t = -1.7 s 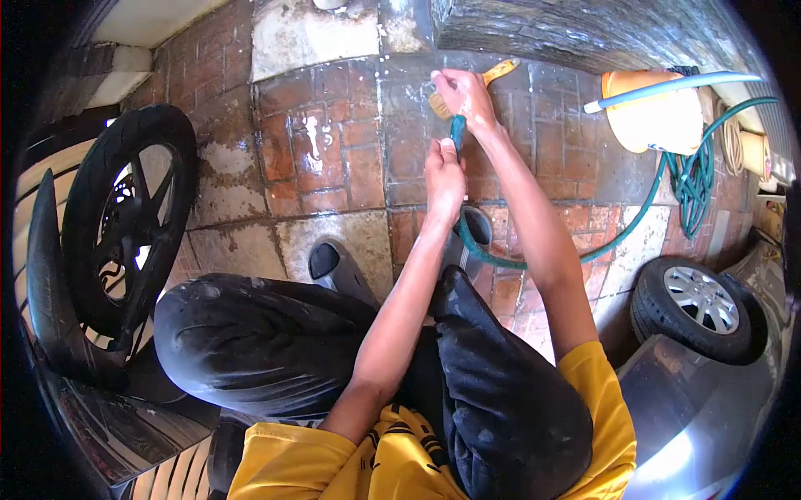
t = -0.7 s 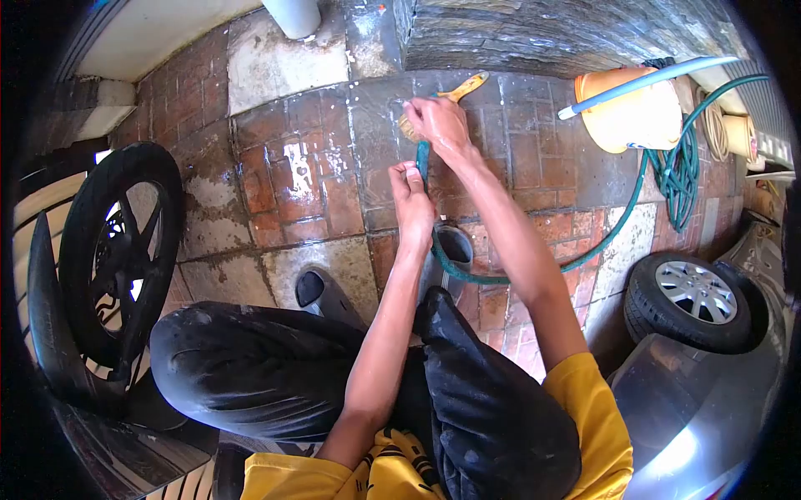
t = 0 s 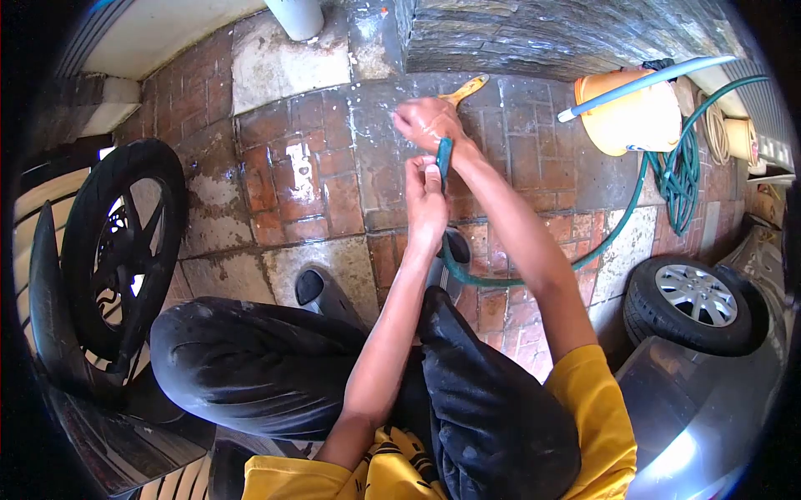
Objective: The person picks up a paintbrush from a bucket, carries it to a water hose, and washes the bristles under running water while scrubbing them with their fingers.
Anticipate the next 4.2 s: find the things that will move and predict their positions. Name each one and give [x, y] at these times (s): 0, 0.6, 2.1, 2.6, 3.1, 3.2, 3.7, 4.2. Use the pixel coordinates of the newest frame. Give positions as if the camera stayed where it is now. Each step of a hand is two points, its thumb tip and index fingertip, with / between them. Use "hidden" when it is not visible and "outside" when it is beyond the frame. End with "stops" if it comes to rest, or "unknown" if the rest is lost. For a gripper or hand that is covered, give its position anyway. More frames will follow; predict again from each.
yellow-handled paintbrush with blue band: [452, 99] [452, 99] [452, 99] [452, 99] [449, 112] [448, 112] [452, 118] [448, 112]
green garden hose: [444, 152] [450, 144] [449, 195] [394, 209] [374, 202] [409, 165] [465, 128] [460, 150]
left hand: [432, 165]/[435, 163] [431, 159]/[415, 145] [444, 158]/[441, 128] [438, 133]/[440, 101] [444, 132]/[447, 98] [442, 129]/[442, 101] [448, 134]/[441, 128] [433, 126]/[423, 121]
right hand: [396, 117]/[401, 120] [461, 139]/[443, 150] [430, 194]/[454, 206] [378, 213]/[409, 215] [364, 206]/[399, 208] [396, 169]/[426, 180] [450, 130]/[473, 146] [449, 146]/[461, 148]

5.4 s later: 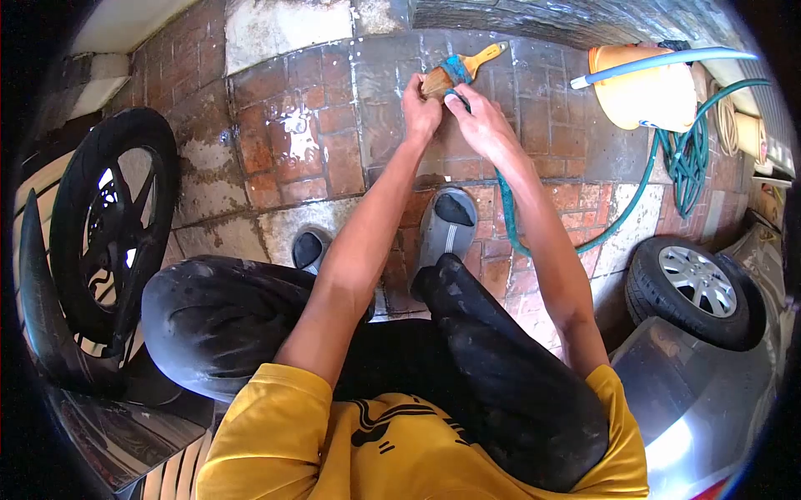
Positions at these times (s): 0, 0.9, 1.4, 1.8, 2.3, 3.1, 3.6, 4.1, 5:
yellow-handled paintbrush with blue band: [458, 69] [450, 81] [446, 102] [450, 109] [466, 85] [467, 112] [474, 118] stops
green garden hose: [459, 99] [453, 101] [450, 104] [450, 106] [455, 108] [466, 108] [474, 116] [477, 116] [459, 131]
left hand: [436, 90]/[432, 76] [424, 84]/[415, 80] [424, 87]/[422, 86] [434, 91]/[425, 97] [437, 92]/[429, 74] [451, 97]/[449, 98] [459, 97]/[453, 103] [456, 96]/[455, 94] [454, 91]/[445, 93]
right hand: [452, 96]/[456, 87] [442, 99]/[452, 90] [439, 102]/[448, 96] [440, 104]/[446, 100] [444, 106]/[455, 100] [455, 108]/[460, 103] [461, 115]/[469, 112] [465, 113]/[473, 111] [446, 130]/[453, 118]

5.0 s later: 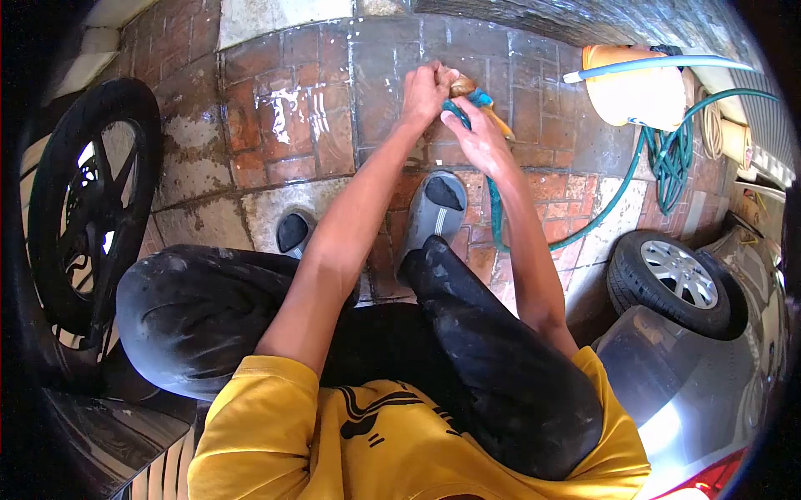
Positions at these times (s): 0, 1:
yellow-handled paintbrush with blue band: [481, 99] [455, 100]
green garden hose: [458, 114] [473, 106]
right hand: [446, 112]/[451, 101] [463, 103]/[469, 99]

